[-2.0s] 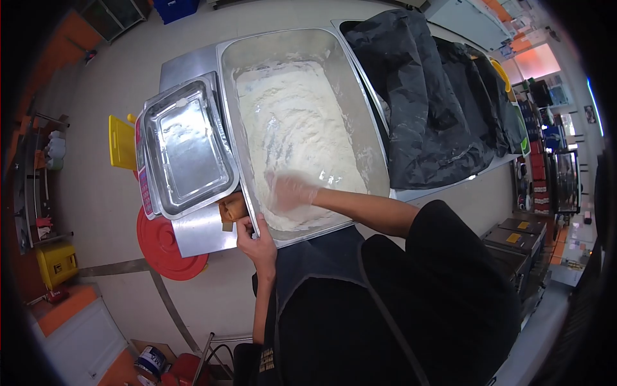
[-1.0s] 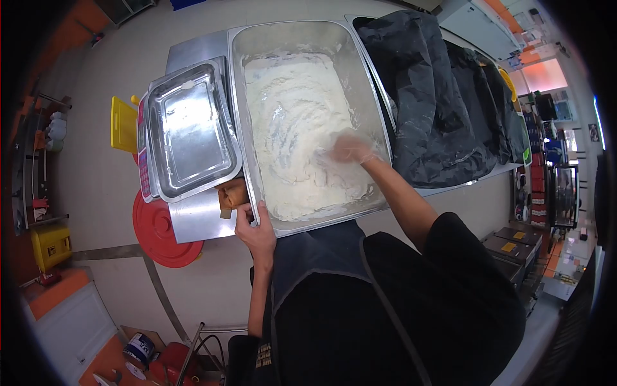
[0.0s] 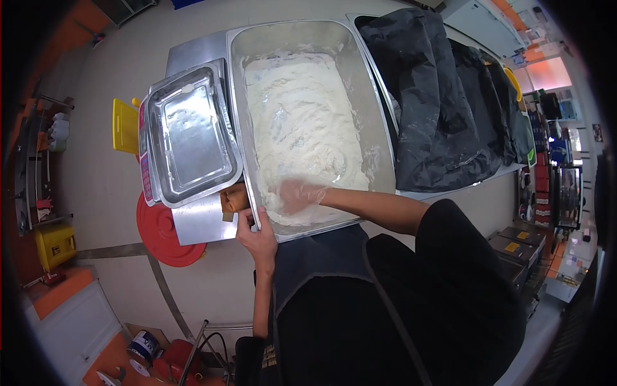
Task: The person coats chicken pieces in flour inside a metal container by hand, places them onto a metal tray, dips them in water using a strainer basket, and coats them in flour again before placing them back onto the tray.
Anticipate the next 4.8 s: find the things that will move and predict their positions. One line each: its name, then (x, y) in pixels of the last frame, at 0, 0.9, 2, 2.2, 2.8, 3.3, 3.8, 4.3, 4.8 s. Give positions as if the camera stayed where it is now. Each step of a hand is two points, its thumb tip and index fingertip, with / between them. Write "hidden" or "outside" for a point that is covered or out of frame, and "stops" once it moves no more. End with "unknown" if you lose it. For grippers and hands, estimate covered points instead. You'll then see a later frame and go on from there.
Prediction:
left hand: (260, 208)/(257, 214) (260, 209)/(258, 215) (268, 209)/(258, 211) (270, 212)/(258, 212) (235, 228)/(230, 220) (222, 222)/(220, 216) (223, 217)/(222, 212) (225, 208)/(224, 202) (225, 189)/(225, 182)
right hand: (281, 211)/(282, 194) (289, 204)/(295, 196) (303, 139)/(316, 129) (307, 158)/(318, 141) (294, 137)/(301, 130) (280, 172)/(289, 171) (276, 194)/(287, 188) (298, 179)/(303, 172) (301, 158)/(311, 152)

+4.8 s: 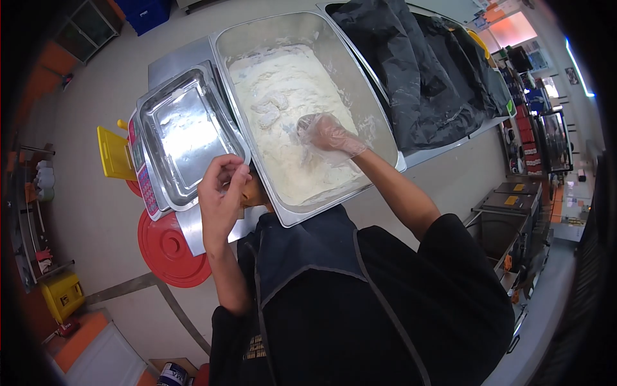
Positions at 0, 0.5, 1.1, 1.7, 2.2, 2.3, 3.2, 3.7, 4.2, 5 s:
bunch of floured chicken pieces: (308, 130) (309, 138) (298, 139) (294, 109) (291, 75) (258, 64) (191, 118) stops
left hand: (243, 168)/(241, 163) (246, 159)/(246, 156) (243, 135)/(246, 134) (374, 91)/(371, 66) (129, 163)/(151, 120) (116, 210)/(130, 176) (146, 230)/(152, 226) (153, 220)/(158, 215) (160, 210)/(165, 208) (167, 206)/(172, 205)
right hand: (303, 139)/(310, 132) (309, 139)/(308, 136) (294, 145)/(289, 142) (316, 126)/(311, 106) (279, 67)/(285, 76) (234, 54)/(242, 65) (308, 141)/(317, 126) (293, 179)/(286, 160) (310, 132)/(306, 121) (312, 150)/(317, 148)

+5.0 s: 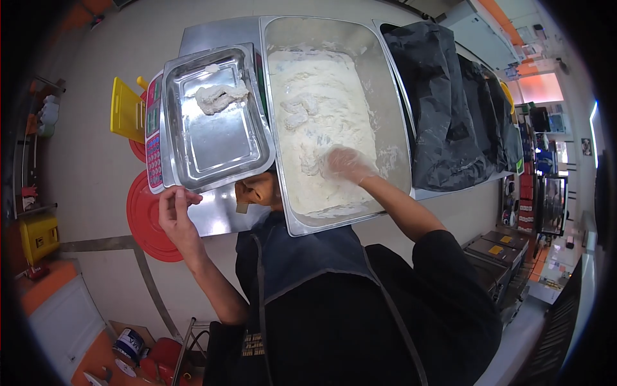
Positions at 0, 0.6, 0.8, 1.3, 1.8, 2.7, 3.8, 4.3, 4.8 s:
bunch of floured chicken pieces: hidden (336, 140) (334, 145) (319, 156) (319, 153) hidden (216, 132) stops
left hand: (179, 190)/(183, 189) (189, 179)/(194, 177) (197, 176)/(202, 175) (198, 177)/(202, 175) (202, 171)/(207, 169) (415, 153)/(418, 126) (139, 221)/(144, 218) (155, 200)/(160, 197) (160, 197)/(166, 195)
right hand: (330, 163)/(334, 162) (341, 133)/(347, 137) (342, 136)/(347, 141) (318, 148)/(324, 155) (322, 148)/(330, 151) (352, 146)/(361, 145) (202, 113)/(211, 108) (300, 168)/(310, 161) (326, 150)/(333, 146)

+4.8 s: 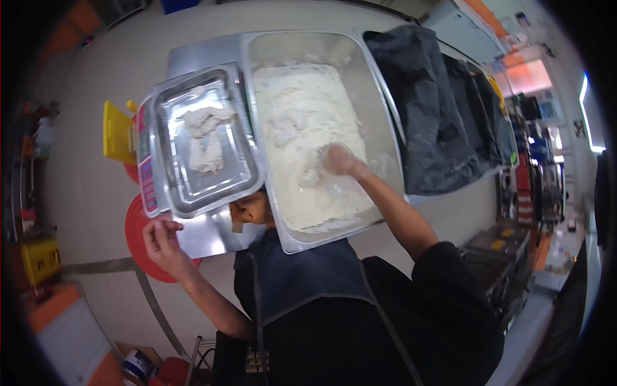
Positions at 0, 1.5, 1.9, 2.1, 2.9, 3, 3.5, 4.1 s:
bunch of floured chicken pieces: (287, 127) (287, 127) (287, 127) (287, 127) hidden hidden hidden (228, 140)
left hand: (156, 223)/(161, 220) (172, 217)/(175, 217) (173, 216)/(176, 215) (175, 215)/(180, 214) (295, 134)/(300, 127) (362, 162)/(366, 144) (421, 179)/(426, 157) (137, 246)/(141, 243)
right hand: (316, 164)/(324, 159) (325, 183)/(324, 176) (323, 209)/(328, 206) (324, 206)/(329, 198) (312, 168)/(319, 167) (314, 164)/(318, 160) (349, 172)/(349, 156) (216, 153)/(240, 147)

